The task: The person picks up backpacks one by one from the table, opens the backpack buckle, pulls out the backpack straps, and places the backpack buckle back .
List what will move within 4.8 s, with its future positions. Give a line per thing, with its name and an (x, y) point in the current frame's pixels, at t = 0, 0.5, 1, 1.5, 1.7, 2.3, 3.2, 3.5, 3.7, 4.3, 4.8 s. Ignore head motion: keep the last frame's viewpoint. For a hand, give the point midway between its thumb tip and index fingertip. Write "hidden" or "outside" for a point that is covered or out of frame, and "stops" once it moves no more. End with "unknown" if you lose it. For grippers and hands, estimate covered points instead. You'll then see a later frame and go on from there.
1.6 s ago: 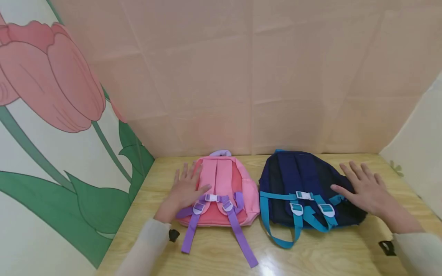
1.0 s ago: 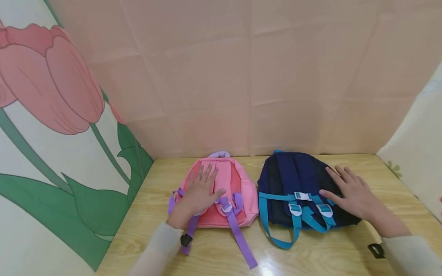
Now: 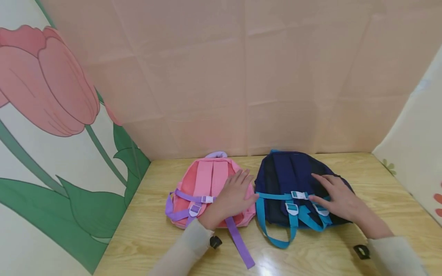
teal chest strap: (275, 196) (275, 196) (275, 196) (275, 196) (275, 196) (287, 197) (287, 195) (287, 196) (287, 194) stops
left hand: (264, 185) (278, 188) (290, 190) (299, 193) stops
right hand: (320, 187) (316, 191) (312, 194) (309, 194) (308, 195) (309, 197) (310, 196) (311, 196) (312, 195) stops

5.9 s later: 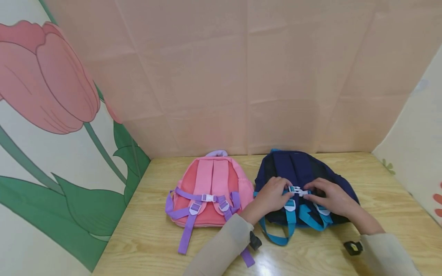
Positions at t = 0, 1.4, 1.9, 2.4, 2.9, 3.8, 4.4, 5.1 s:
right hand: (313, 193) (305, 188) (305, 188) (303, 188) (304, 188) stops

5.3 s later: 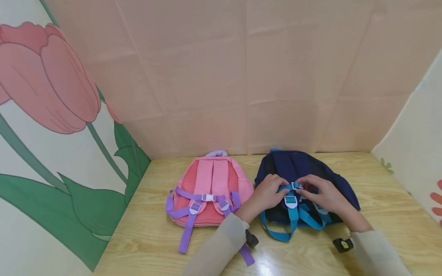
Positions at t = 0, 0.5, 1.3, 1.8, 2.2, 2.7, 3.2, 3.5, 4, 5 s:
teal chest strap: (286, 188) (287, 187) (288, 187) (292, 185) (293, 185) stops

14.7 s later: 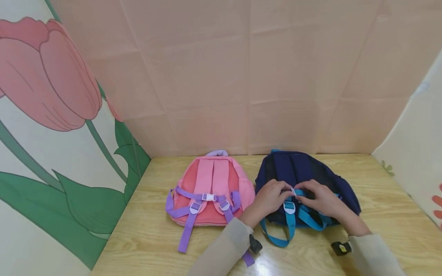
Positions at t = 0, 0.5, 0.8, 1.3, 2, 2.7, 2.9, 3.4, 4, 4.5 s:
white buckle prong half: (294, 191) (295, 191) (297, 190) (302, 191) (306, 191) (310, 191) (311, 192) (314, 191) (317, 192) (319, 191)
right hand: (305, 195) (305, 193) (307, 192) (312, 193) (316, 194) (321, 194) (321, 195) (324, 195) (327, 195) (329, 194)

